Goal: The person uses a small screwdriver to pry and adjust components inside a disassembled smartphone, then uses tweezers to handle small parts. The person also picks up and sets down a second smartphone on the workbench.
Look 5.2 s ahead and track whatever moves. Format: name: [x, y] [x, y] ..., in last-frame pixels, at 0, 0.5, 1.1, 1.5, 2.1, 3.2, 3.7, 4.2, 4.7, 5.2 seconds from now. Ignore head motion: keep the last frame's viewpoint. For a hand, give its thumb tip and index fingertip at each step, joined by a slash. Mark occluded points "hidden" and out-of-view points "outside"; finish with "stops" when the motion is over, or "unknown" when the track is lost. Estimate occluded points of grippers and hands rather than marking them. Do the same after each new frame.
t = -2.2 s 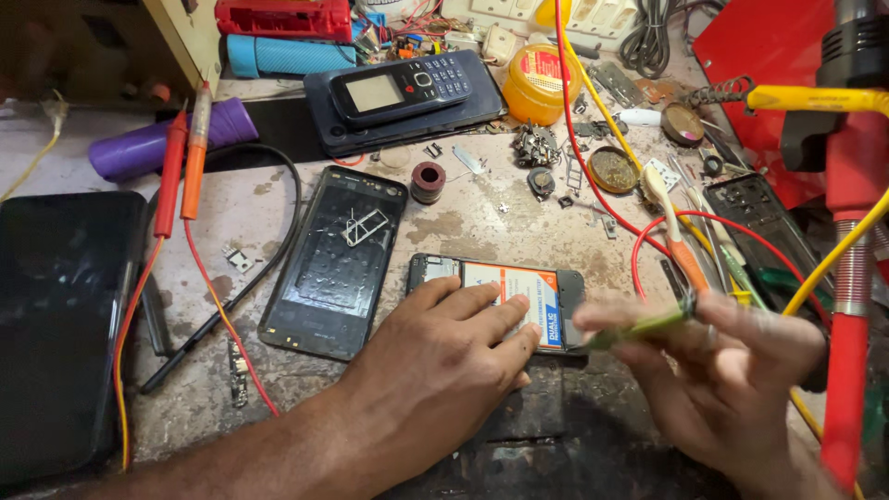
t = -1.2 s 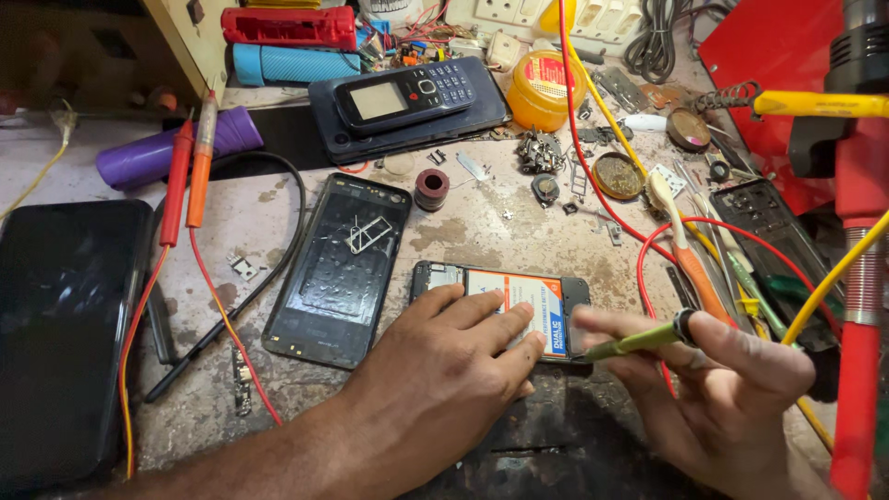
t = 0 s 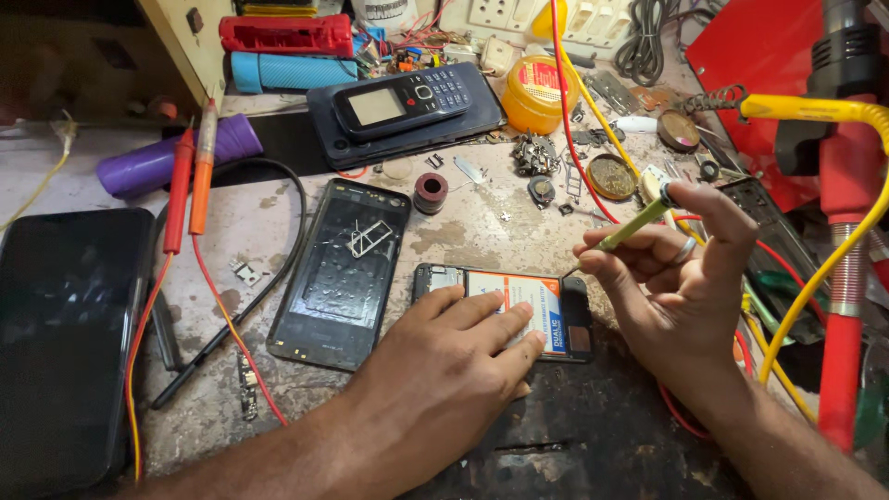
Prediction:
green precision screwdriver: [625, 231] [610, 232] [618, 228] [617, 224] [641, 209] [630, 221] [647, 208] [576, 197] [607, 204] [637, 257]
opened smartphone with orange and white battery: [503, 314] [497, 310] [495, 311] [492, 310] [493, 311] [493, 312] [491, 328] stops
left hand: [518, 400]/[527, 345] [517, 402]/[525, 342] [514, 398]/[524, 339] [515, 402]/[521, 338] [514, 398]/[524, 335] [516, 402]/[523, 338] [505, 358]/[504, 278] [521, 308]/[516, 266] [514, 302]/[505, 282] [521, 315]/[501, 296]
right hand: [587, 260]/[669, 199] [576, 259]/[649, 205] [588, 256]/[660, 188] [573, 255]/[667, 175] [609, 236]/[691, 171] [598, 250]/[680, 182] [635, 224]/[703, 151] [570, 217]/[623, 139] [586, 235]/[686, 146] [584, 279]/[740, 225]

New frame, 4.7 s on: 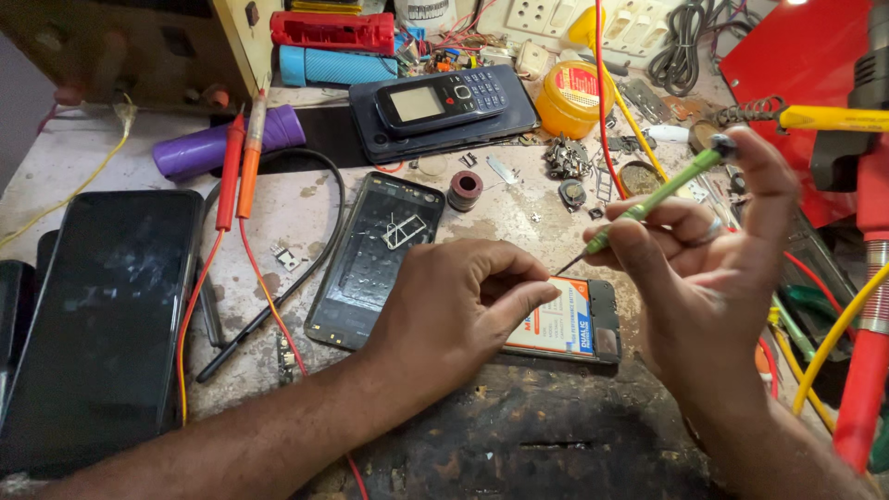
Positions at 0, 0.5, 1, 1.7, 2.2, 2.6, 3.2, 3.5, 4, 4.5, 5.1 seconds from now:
green precision screwdriver: [647, 204] [679, 256] [656, 259] [663, 235] [583, 264] [545, 280] [538, 285] [536, 288] [522, 315] [514, 330] [529, 302]
opened smartphone with orange and white battery: [533, 318] [533, 318] [533, 318] [533, 318] [515, 311] [506, 307] stops
left hand: [550, 295]/[541, 276] [558, 308]/[538, 289] [553, 302]/[536, 289] [531, 273]/[530, 228] [431, 347]/[473, 334] [426, 352]/[460, 338] [418, 356]/[445, 342] [416, 354]/[436, 344] [415, 354]/[424, 341] [408, 354]/[422, 341] [404, 355]/[436, 351]
right hand: [625, 233]/[732, 150] [622, 276]/[791, 226] [602, 283]/[742, 232] [616, 262]/[756, 203] [552, 300]/[643, 221] [530, 318]/[597, 230] [526, 326]/[580, 239] [526, 330]/[579, 244] [536, 347]/[575, 292] [511, 351]/[541, 296] [526, 337]/[587, 277]

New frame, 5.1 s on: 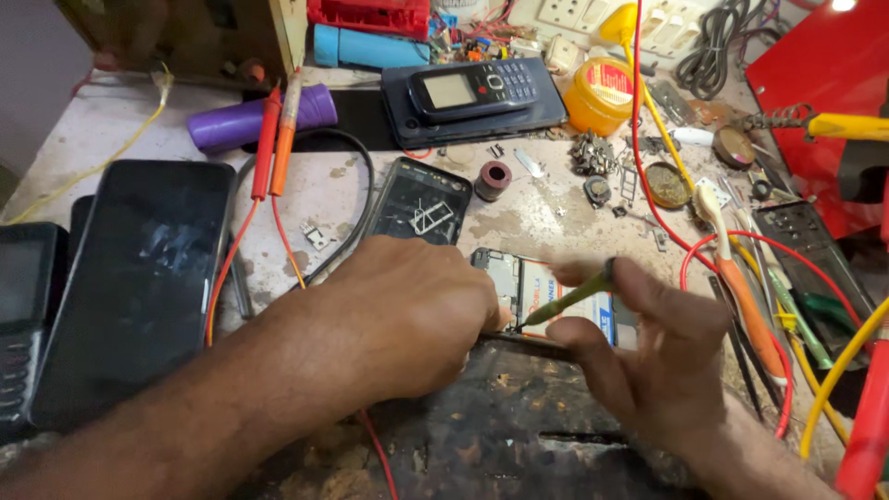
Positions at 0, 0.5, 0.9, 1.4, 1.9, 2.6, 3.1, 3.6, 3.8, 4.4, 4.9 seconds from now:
green precision screwdriver: [567, 300] [567, 299] [561, 317] [670, 226] [756, 158] [697, 171] [627, 210] [647, 167] [651, 170] [665, 176] [624, 204]
opened smartphone with orange and white battery: [545, 301] [545, 304] [550, 305] [551, 312] [559, 309] [583, 326] stops
small round speaker magnet: [596, 190] [596, 190] [596, 190] [596, 190] [596, 190] [596, 190] [596, 190] [596, 190] [582, 197] stops
clump of screws and metal bits: [593, 154] [593, 154] [593, 154] [593, 154] [593, 154] [593, 154] [593, 154] [593, 154] [604, 175] stops
left hand: [439, 345]/[467, 344] [444, 349]/[471, 346] [445, 354]/[469, 347] [485, 359]/[473, 336] [509, 353]/[506, 279] [534, 371]/[539, 269] [530, 375]/[521, 291] stops
right hand: [558, 335]/[632, 278] [552, 336]/[627, 276] [545, 341]/[604, 292] [650, 249]/[745, 174] [734, 161]/[832, 97] [690, 193]/[700, 150] [607, 216]/[612, 207] [640, 180]/[630, 155] [637, 180]/[625, 169] [646, 188]/[645, 172] [622, 209]/[623, 181]

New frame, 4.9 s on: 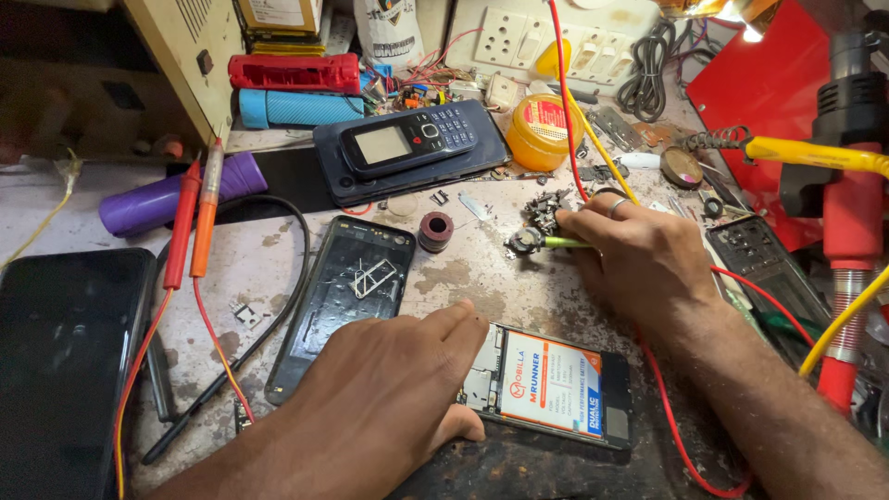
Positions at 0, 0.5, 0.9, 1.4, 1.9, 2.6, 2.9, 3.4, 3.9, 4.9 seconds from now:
green precision screwdriver: [567, 243] [609, 191] [613, 210] [594, 226] [573, 233] [560, 241] [579, 232] [588, 220] [574, 206] [636, 227]
left hand: [477, 446]/[461, 352] [472, 442]/[452, 352] [476, 443]/[462, 351] [472, 442]/[457, 355] [475, 444]/[462, 356] [474, 439]/[456, 357] [474, 441]/[455, 357] [475, 446]/[453, 362] [476, 443]/[455, 362] [461, 444]/[436, 349]
right hand: [565, 248]/[562, 220] [597, 205]/[586, 182] [593, 218]/[588, 208] [580, 234]/[575, 219] [582, 243]/[566, 219] [566, 245]/[564, 229] [563, 233]/[574, 220] [567, 227]/[574, 215] [575, 209]/[589, 202] [612, 247]/[685, 178]

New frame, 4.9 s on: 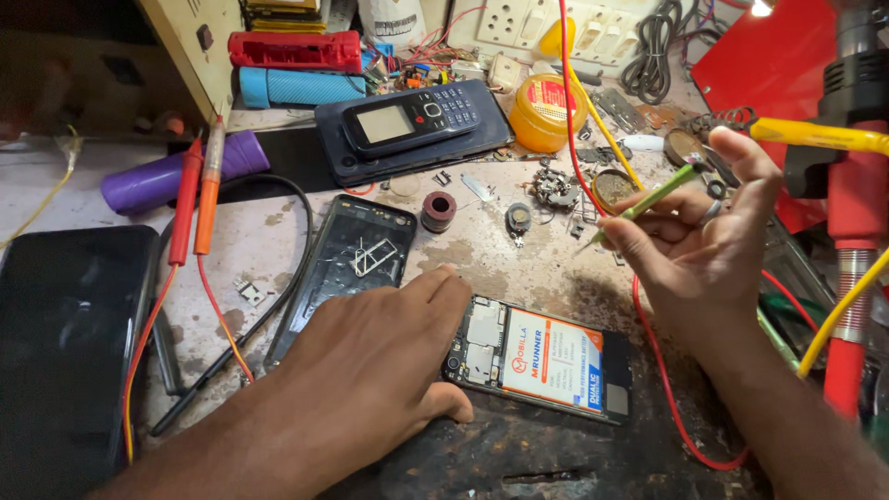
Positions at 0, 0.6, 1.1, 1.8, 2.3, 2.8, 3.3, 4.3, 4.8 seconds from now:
green precision screwdriver: [643, 204] [626, 215] [643, 208] [611, 246] [619, 253] [645, 271] [691, 271] [687, 288] [681, 284]
left hand: [466, 418]/[441, 325] [462, 420]/[443, 316] [429, 298]/[451, 273] [524, 361]/[515, 315] [526, 348]/[517, 330] [524, 338]/[514, 320] [525, 320]/[515, 298] [524, 335]/[523, 324] [523, 336]/[524, 327]
right hand: [619, 224]/[695, 153] [599, 241]/[674, 176] [629, 228]/[702, 151] [588, 266]/[676, 181] [584, 282]/[697, 199] [592, 292]/[757, 248] [620, 287]/[809, 242] [632, 306]/[814, 255] [626, 316]/[799, 268]

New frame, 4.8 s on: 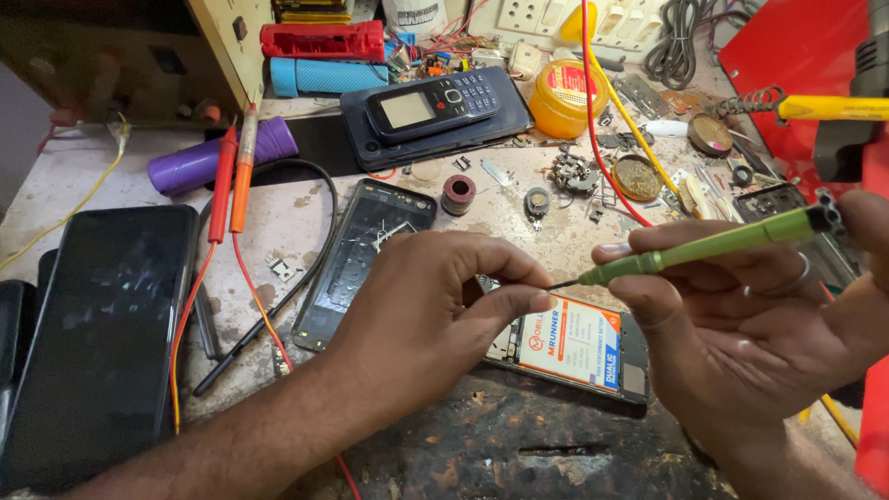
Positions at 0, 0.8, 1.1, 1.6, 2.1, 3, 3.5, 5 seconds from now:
green precision screwdriver: [694, 251] [680, 248] [713, 227] [714, 267] [700, 268] [682, 274] [681, 278] [700, 266]
left hand: [537, 302]/[539, 296] [544, 310]/[540, 291] [513, 248]/[515, 235] [483, 327]/[475, 337] [490, 336]/[474, 340] [513, 376]/[483, 345] [513, 376]/[481, 348] [504, 380]/[477, 339]
right hand: [640, 287]/[811, 229] [620, 282]/[793, 228] [665, 248]/[828, 169] [684, 296]/[792, 235] [673, 298]/[771, 232] [654, 302]/[740, 245] [659, 305]/[749, 256] [658, 295]/[760, 222]

